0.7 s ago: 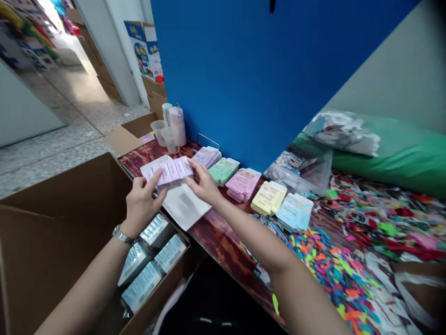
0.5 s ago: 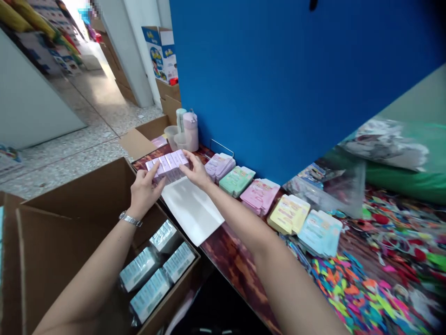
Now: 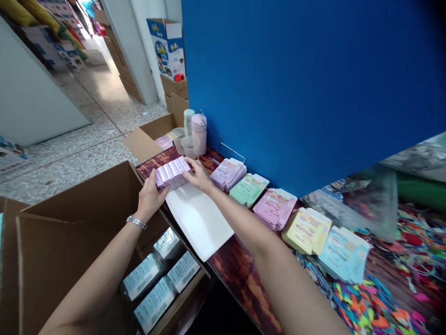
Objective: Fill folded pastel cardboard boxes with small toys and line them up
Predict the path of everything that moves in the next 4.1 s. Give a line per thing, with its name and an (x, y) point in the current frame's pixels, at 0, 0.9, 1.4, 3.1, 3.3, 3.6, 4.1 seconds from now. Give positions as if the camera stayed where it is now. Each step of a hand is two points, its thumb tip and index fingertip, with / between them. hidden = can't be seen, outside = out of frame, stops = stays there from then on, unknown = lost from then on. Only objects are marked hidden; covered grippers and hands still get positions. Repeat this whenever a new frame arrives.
row of purple boxes: (173, 173) (172, 175) (171, 178) (166, 182) (168, 178) (173, 170) (163, 176)
left hand: (167, 186)/(154, 169) (170, 190)/(154, 171) (172, 191)/(156, 169) (168, 197)/(161, 176) (168, 200)/(160, 174) (183, 193)/(189, 180) (185, 191)/(197, 185)
right hand: (183, 172)/(184, 158) (181, 181)/(184, 160) (188, 180)/(183, 162) unknown

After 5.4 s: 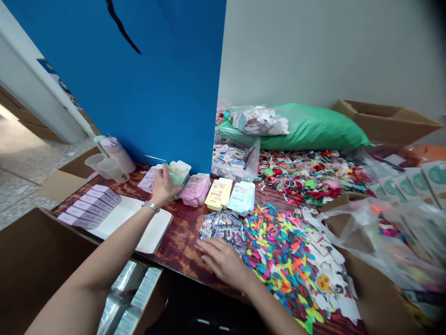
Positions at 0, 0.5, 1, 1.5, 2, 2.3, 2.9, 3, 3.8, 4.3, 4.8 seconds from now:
green cardboard box: (178, 172) (209, 208) (218, 224) (215, 231) (212, 232) (208, 227) (211, 230) (217, 234) (224, 237) (232, 242) (243, 237)
dark printed packet: hidden hidden hidden hidden hidden (228, 257) (241, 223) (231, 231) (227, 236) (236, 241) (248, 237)
small white sticker: hidden hidden hidden hidden hidden hidden hidden hidden (314, 232) (282, 238) (266, 236)
left hand: (184, 184)/(165, 164) (207, 221)/(201, 196) (216, 235)/(214, 209) (216, 233)/(212, 207) (226, 248)/(214, 209) (217, 244)/(208, 214) (215, 242)/(208, 223) (221, 245)/(215, 223) (229, 250)/(221, 223) (234, 253)/(229, 226) (240, 248)/(237, 223)
right hand: (204, 257)/(196, 243) (215, 219)/(210, 208) (225, 220)/(222, 215) (219, 239)/(215, 219) (227, 236)/(224, 223) (233, 265)/(235, 243) (263, 229)/(260, 223) (246, 235)/(240, 230) (313, 231)/(314, 226) (276, 240)/(276, 241) (261, 236)/(264, 239)

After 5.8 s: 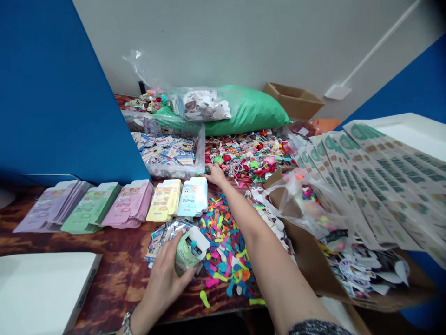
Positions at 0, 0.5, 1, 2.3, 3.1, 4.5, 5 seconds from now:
green cardboard box: (190, 251) (193, 248) (193, 249) (182, 256) (176, 278) (158, 282) (83, 295)
small keychain toy: (208, 173) (218, 171) (220, 178) (183, 245) hidden hidden hidden
left hand: (192, 261)/(183, 232) (195, 258)/(185, 229) (198, 260)/(186, 231) (195, 261)/(180, 234) (189, 276)/(173, 253) (170, 280)/(148, 253) (107, 293)/(75, 270)
right hand: (203, 176)/(205, 168) (218, 172)/(219, 170) (220, 174)/(219, 173) (189, 249)/(181, 245) (190, 266)/(176, 257) (168, 285)/(157, 262) (166, 283)/(157, 259)

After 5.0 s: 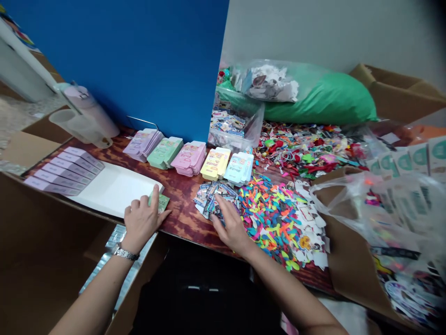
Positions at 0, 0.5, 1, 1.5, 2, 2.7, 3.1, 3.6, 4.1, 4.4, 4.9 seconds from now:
green cardboard box: hidden (171, 147) (177, 146) (219, 196) (218, 201) (208, 203) (208, 201) (219, 208) (224, 210) stops
dark printed packet: hidden hidden hidden hidden hidden hidden (228, 217) (228, 205) (227, 209) stops
small white sticker: hidden hidden hidden hidden hidden hidden hidden hidden (304, 212) (303, 207) (273, 204)
left hand: (170, 209)/(157, 186) (178, 151)/(161, 138) (186, 159)/(162, 133) (218, 205)/(218, 184) (223, 210)/(213, 179) (223, 219)/(208, 182) (216, 214)/(206, 187) (222, 217)/(217, 196) (227, 221)/(221, 197) stops
right hand: (215, 217)/(216, 195) (216, 221)/(214, 202) (216, 204)/(214, 185) (228, 202)/(222, 189) (228, 206)/(218, 195) (226, 211)/(227, 198) (235, 212)/(238, 209) (237, 213)/(228, 206) (301, 211)/(308, 208) (301, 208)/(307, 199) (276, 200)/(274, 200)

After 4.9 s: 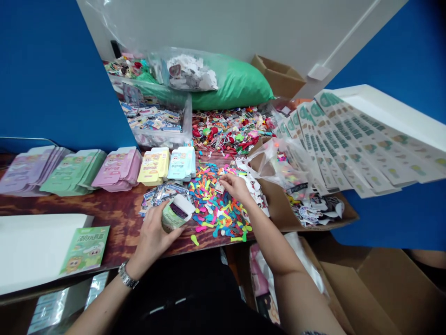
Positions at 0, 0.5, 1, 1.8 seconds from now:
green cardboard box: (177, 213) (177, 212) (183, 205) (188, 202)
dark printed packet: (178, 210) (179, 209) (186, 203) hidden
left hand: (182, 223)/(168, 202) (184, 223)/(171, 201) (184, 216)/(175, 195) (189, 211)/(182, 188)
right hand: (221, 182)/(220, 182) (214, 190)/(213, 184) (207, 191)/(211, 193) (194, 193)/(191, 194)

